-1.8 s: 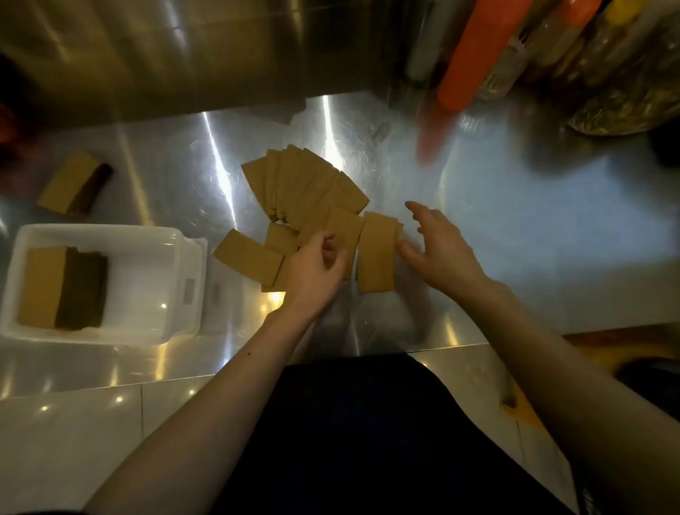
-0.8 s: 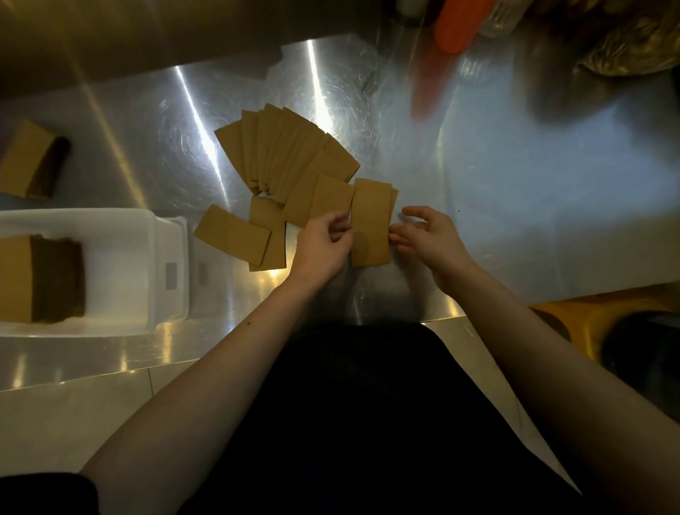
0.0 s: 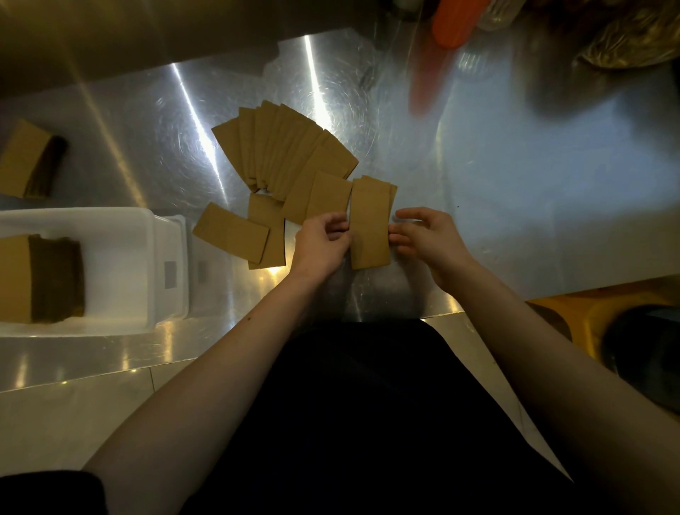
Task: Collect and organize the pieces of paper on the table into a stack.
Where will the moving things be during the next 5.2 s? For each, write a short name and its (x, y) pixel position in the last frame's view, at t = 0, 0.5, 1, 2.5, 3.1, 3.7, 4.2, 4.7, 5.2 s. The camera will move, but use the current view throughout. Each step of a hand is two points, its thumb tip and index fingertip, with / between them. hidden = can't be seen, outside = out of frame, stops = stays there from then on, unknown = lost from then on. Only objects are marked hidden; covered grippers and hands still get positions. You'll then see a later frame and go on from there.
stack of brown paper sleeves: (370, 224) (372, 230) (374, 226) (338, 249) (301, 256) (299, 290) (244, 296) (214, 308) (190, 300)
brown paper sleeve: hidden hidden hidden (370, 210) (371, 217) (311, 264) hidden hidden hidden
left hand: (352, 232)/(346, 214) (362, 233)/(348, 216) (360, 227)/(352, 217) (327, 209)/(336, 198) (285, 209)/(302, 216) (287, 228)/(312, 228) (230, 259)/(243, 247) (185, 268)/(208, 262) (148, 260)/(175, 254)
right hand: (395, 222)/(396, 214) (390, 227)/(393, 219) (390, 225)/(392, 224) (361, 213)/(372, 215) (372, 219)/(395, 184) (314, 236)/(321, 221) (269, 223)/(266, 202) (226, 241)/(200, 202) (218, 204)/(213, 203)

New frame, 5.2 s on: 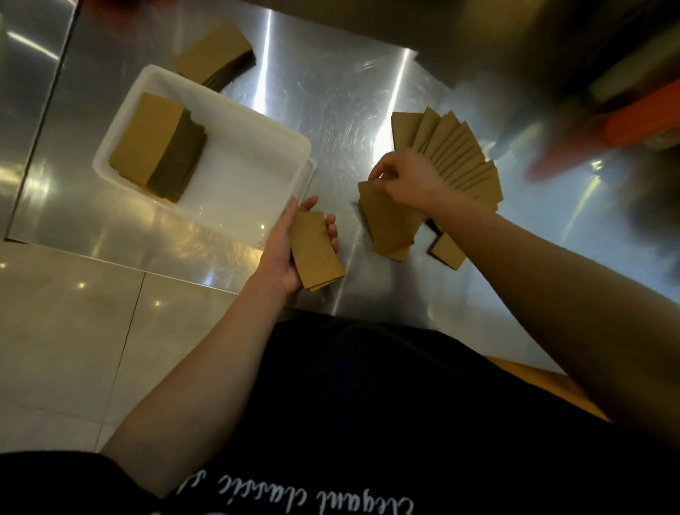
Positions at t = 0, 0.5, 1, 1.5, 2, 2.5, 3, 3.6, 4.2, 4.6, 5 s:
stack of brown paper sleeves: (316, 251) (353, 251) (334, 239) (334, 246) (338, 244) (357, 249) (356, 250) (366, 248) (375, 235) stops
brown paper sleeve: (385, 217) (359, 228) hidden hidden hidden hidden hidden hidden hidden hidden hidden
brown paper sleeve: (402, 242) (402, 242) (396, 226) (386, 243) (392, 230) (359, 239) hidden hidden hidden hidden hidden
brown paper sleeve: (452, 246) (452, 246) (452, 246) (452, 246) (452, 246) (452, 246) (462, 236) (464, 243) (462, 223) (473, 217) (472, 212)
left hand: (305, 199)/(324, 204) (355, 191)/(382, 211) (339, 194)/(349, 198) (330, 195)/(346, 206) (319, 186)/(348, 200) (356, 194)/(385, 215) (362, 200)/(370, 216) (376, 198)/(384, 213) (381, 180)/(391, 197) (386, 180)/(397, 197) (380, 180)/(390, 197)
right hand: (382, 180)/(373, 176) (370, 192)/(371, 188) (384, 253)/(388, 231) (380, 252)/(396, 206) (405, 196)/(398, 189) (360, 201)/(365, 195) (455, 234)/(489, 208) (451, 233)/(491, 216) (463, 210)/(500, 201) (474, 206)/(501, 197) (473, 199)/(509, 186)

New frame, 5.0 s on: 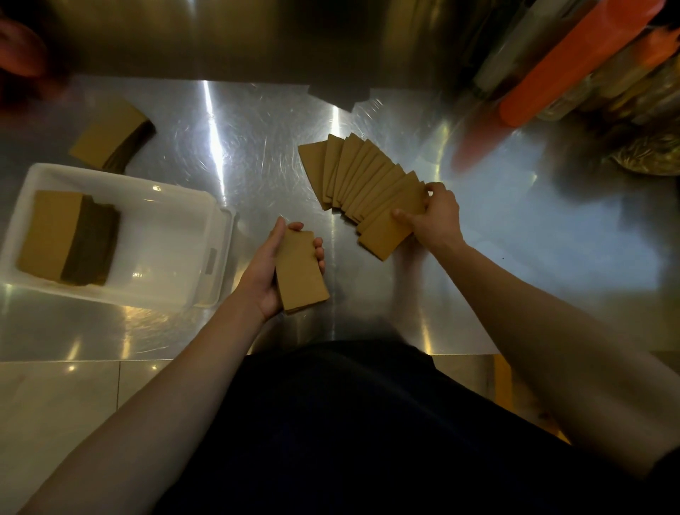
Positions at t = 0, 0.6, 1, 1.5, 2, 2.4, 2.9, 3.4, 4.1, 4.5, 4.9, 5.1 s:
stack of brown paper sleeves: (301, 271) (304, 273) (307, 271) (308, 282) (312, 274) (297, 251) (304, 248) (296, 260) stops
brown paper sleeve: (390, 224) (403, 229) (395, 235) (320, 265) (294, 280) hidden hidden hidden hidden hidden hidden hidden
bunch of brown paper sleeves: hidden hidden hidden hidden hidden (387, 207) (387, 207) (383, 207) (387, 204) (378, 203) (376, 207) (371, 205)
left hand: (289, 219)/(306, 230) (294, 222)/(310, 232) (300, 220)/(318, 228) (297, 218)/(334, 234) (299, 219)/(334, 230) (285, 206)/(300, 222) (308, 219)/(310, 210) (273, 211)/(299, 217) (287, 211)/(305, 216) stops
right hand: (392, 210)/(425, 188) (408, 215)/(441, 202) (405, 218)/(407, 201) (325, 240)/(332, 219) (302, 248)/(314, 220) (291, 276)/(318, 275) (309, 279)/(327, 271) (385, 202)/(410, 183) (380, 207)/(415, 173) (377, 204)/(412, 180) (373, 208)/(403, 185) (368, 207)/(405, 184)

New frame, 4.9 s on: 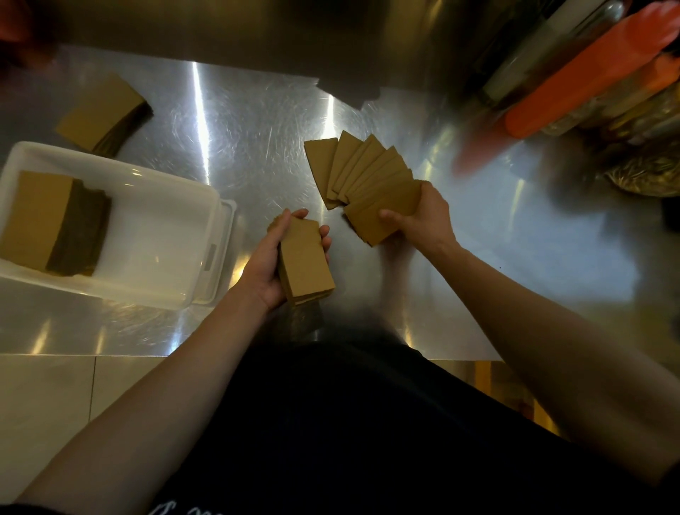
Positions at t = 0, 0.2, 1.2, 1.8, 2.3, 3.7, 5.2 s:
stack of brown paper sleeves: (305, 260) (304, 260) (301, 258) (303, 264) (304, 287) (306, 267) (305, 247)
bunch of brown paper sleeves: (382, 210) (378, 208) (399, 208) (384, 226) (325, 271) hidden hidden
fanned bunch of brown paper sleeves: (351, 168) (351, 168) (351, 168) (351, 168) (351, 168) (351, 168) (365, 175)
left hand: (296, 213)/(312, 216) (295, 213)/(310, 215) (292, 212)/(307, 214) (291, 214)/(311, 220) (294, 226)/(339, 244) (296, 229)/(310, 225) (296, 207)/(308, 202)
right hand: (379, 211)/(409, 189) (373, 210)/(410, 188) (393, 207)/(437, 192) (398, 223)/(396, 205) (327, 254)/(329, 206) (333, 259)/(344, 262) (381, 182)/(416, 159)

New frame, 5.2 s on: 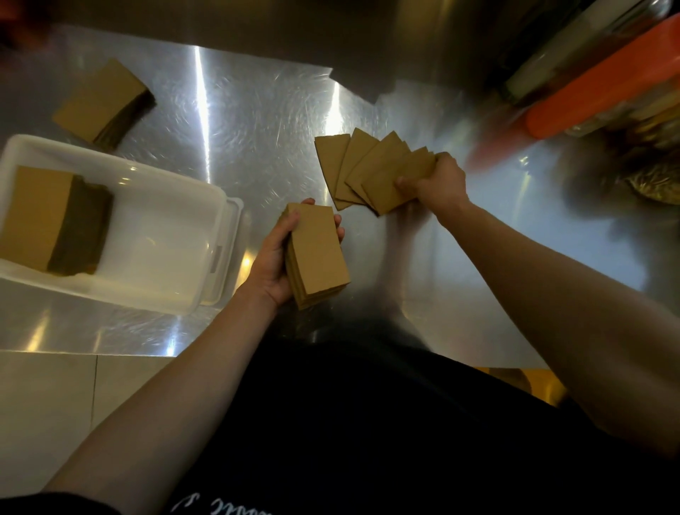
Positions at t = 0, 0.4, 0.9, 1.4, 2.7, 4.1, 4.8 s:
stack of brown paper sleeves: (316, 253) (315, 254) (312, 252) (316, 253) (300, 251) (312, 257) (316, 260)
fanned bunch of brown paper sleeves: (377, 173) (381, 180) (365, 177) (383, 179) (372, 187) (350, 237) (337, 257)
left hand: (308, 213)/(319, 205) (307, 212)/(318, 205) (303, 211)/(313, 204) (309, 212)/(320, 205) (290, 210)/(301, 202) (323, 214)/(337, 217) (343, 242)/(340, 203)
right hand: (395, 182)/(431, 159) (395, 193)/(425, 162) (369, 189)/(400, 143) (394, 182)/(424, 162) (372, 186)/(391, 156) (357, 228)/(349, 191) (338, 266)/(345, 260)

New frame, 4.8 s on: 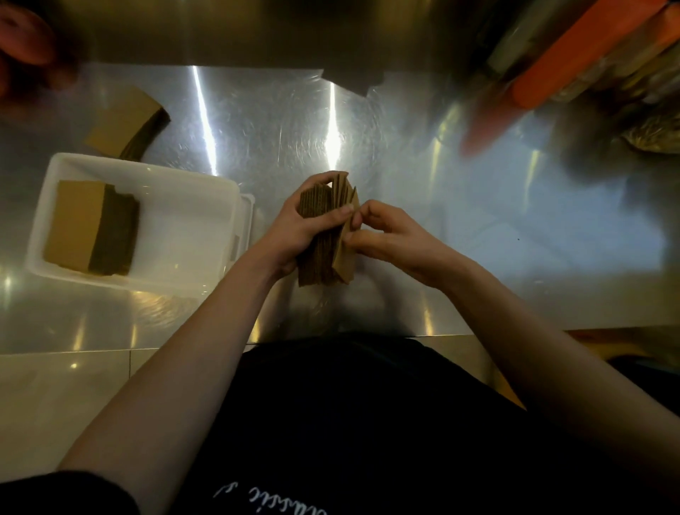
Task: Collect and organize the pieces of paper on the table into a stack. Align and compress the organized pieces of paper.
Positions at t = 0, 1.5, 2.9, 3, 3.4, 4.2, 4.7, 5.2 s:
stack of brown paper sleeves: (325, 234) (348, 227) (344, 234) (346, 232) (348, 236) (343, 236) (346, 229) (358, 244)
left hand: (348, 213)/(342, 181) (348, 269)/(339, 213) (347, 262)/(336, 216) (348, 262)/(337, 216) (347, 266)/(338, 220) (350, 275)/(331, 210) (358, 257)/(336, 217) (359, 266)/(333, 220)
right hand: (346, 235)/(352, 232) (340, 254)/(353, 205) (339, 258)/(344, 213) (340, 259)/(343, 214) (340, 262)/(343, 218) (334, 269)/(344, 221) (329, 265)/(354, 228) (349, 260)/(357, 208)

